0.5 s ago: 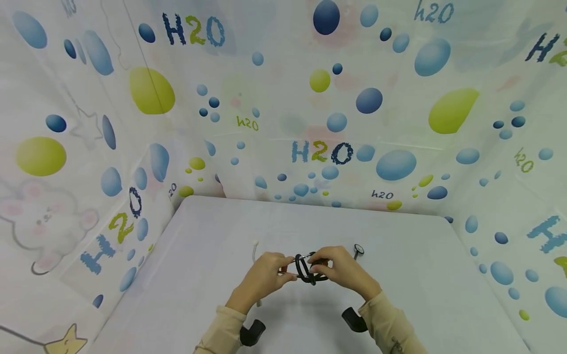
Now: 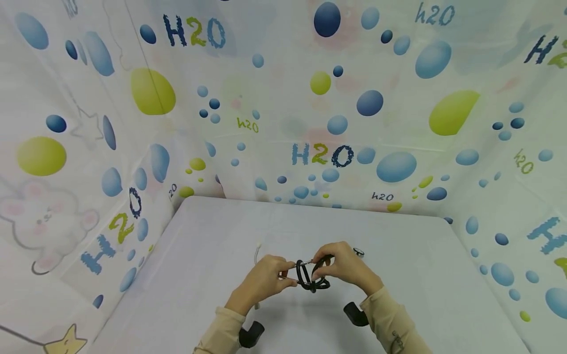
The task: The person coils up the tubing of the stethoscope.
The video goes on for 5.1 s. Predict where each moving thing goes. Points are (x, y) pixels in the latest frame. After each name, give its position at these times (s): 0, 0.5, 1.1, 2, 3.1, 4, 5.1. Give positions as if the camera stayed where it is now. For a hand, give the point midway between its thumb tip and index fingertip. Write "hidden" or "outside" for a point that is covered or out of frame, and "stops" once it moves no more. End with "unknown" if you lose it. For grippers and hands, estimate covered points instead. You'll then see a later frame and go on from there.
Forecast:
black stethoscope: (309, 275) (311, 278) (314, 279) (317, 292) (316, 290) (308, 262) (294, 246)
left hand: (290, 276) (292, 279) (295, 281) (297, 293) (296, 292) (287, 266) (272, 252)
right hand: (304, 271) (304, 269) (303, 264) (309, 272) (304, 269) (304, 269) (316, 274)

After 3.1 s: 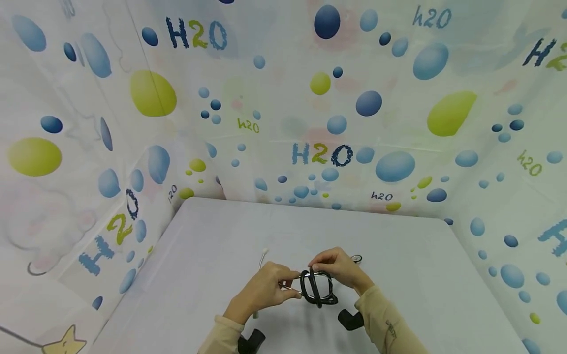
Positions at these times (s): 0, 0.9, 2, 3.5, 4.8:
black stethoscope: (315, 287) (307, 260) (294, 245) (304, 264) (316, 283)
left hand: (296, 289) (287, 263) (272, 250) (287, 269) (296, 285)
right hand: (303, 267) (304, 267) (315, 271) (299, 261) (310, 261)

